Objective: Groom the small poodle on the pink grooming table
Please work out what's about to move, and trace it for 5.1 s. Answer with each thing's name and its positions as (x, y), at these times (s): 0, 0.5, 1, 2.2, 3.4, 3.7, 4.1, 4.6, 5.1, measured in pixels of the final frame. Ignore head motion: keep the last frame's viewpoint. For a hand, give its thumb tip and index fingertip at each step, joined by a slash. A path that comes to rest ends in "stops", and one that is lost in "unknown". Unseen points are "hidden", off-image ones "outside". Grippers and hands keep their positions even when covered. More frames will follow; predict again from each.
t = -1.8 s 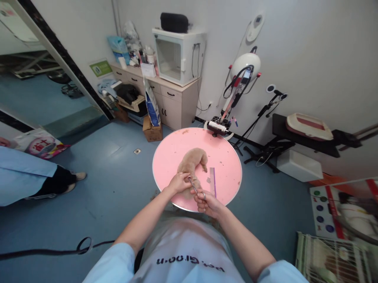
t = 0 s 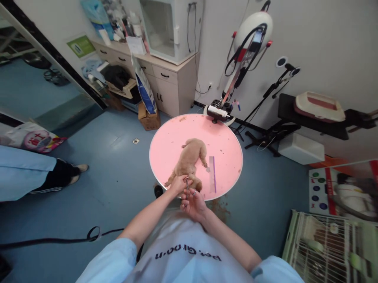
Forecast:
right hand: (189, 189)/(185, 191) (187, 188)/(187, 189) (192, 192)/(188, 193) (191, 197)/(193, 196) (193, 203)/(192, 201) (192, 202)/(192, 200) (193, 201)/(192, 200) (190, 200)/(190, 201) (190, 201)/(191, 202)

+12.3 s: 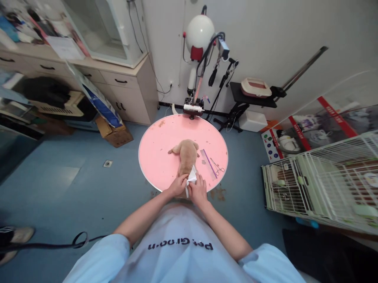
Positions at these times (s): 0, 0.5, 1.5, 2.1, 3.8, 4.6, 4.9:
white wipe: (191, 178) (193, 183) (192, 179) (191, 181) (186, 181) (183, 181) (199, 182)
left hand: (186, 179)/(191, 175) (188, 180)/(192, 176) (185, 180)/(187, 180) (184, 182)/(183, 173) (187, 189)/(186, 173) (186, 187)/(185, 182) (183, 185)/(181, 171)
right hand: (189, 186)/(187, 183) (190, 186)/(189, 187) (193, 181)/(191, 181) (189, 182)/(187, 182) (187, 182)/(185, 182) (187, 185)/(183, 183) (208, 184)/(203, 184)

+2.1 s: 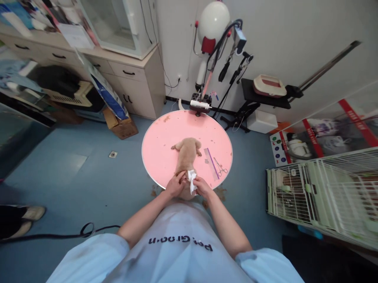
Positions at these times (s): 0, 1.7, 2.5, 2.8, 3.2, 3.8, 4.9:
white wipe: (192, 180) (187, 180) (184, 180) (201, 182) (201, 182) (192, 162) (188, 176)
left hand: (185, 181)/(185, 171) (188, 188)/(188, 172) (187, 186)/(187, 181) (184, 183)/(183, 170) (189, 182)/(188, 169) (188, 175)/(190, 167) (185, 177)/(190, 173)
right hand: (190, 181)/(188, 181) (188, 181)/(186, 181) (188, 185)/(184, 182) (209, 185)/(205, 184) (205, 177)/(201, 172) (190, 171)/(188, 173) (191, 177)/(193, 181)

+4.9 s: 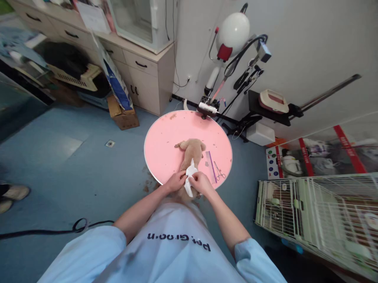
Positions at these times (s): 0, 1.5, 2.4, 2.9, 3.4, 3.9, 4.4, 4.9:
white wipe: (190, 176) (197, 178) (188, 182) (189, 182) (190, 182) (193, 186) (189, 187) (187, 183)
left hand: (187, 176)/(192, 173) (186, 180)/(192, 177) (187, 186)/(188, 180) (185, 186)/(189, 182) (188, 186)/(192, 181) (187, 189)/(189, 179) stops
right hand: (192, 177)/(194, 181) (199, 178)/(197, 180) (188, 184)/(189, 187) (187, 182)/(189, 186) (190, 182)/(191, 185) (197, 184)/(195, 186) (191, 186)/(190, 188) (188, 184)/(186, 185)

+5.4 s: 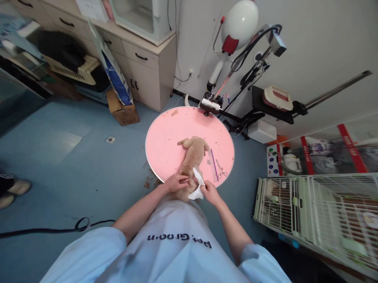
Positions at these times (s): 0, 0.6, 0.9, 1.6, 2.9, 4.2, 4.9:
metal grooming scissors: (221, 171) (221, 167) (217, 169) (212, 198) (203, 185) (199, 191) hidden
white wipe: (198, 186) (208, 176) stops
left hand: (188, 185)/(190, 179) (193, 185)/(195, 179) (193, 182)/(194, 177) (197, 174)/(198, 171) (195, 180)/(196, 173) (189, 181)/(191, 174) (179, 168)/(181, 167)
right hand: (203, 186)/(202, 188) (222, 173)/(223, 170) (219, 174)/(219, 172) (202, 199)/(202, 203) (202, 191)/(202, 193) (197, 196)/(196, 196) (188, 174)/(187, 175)

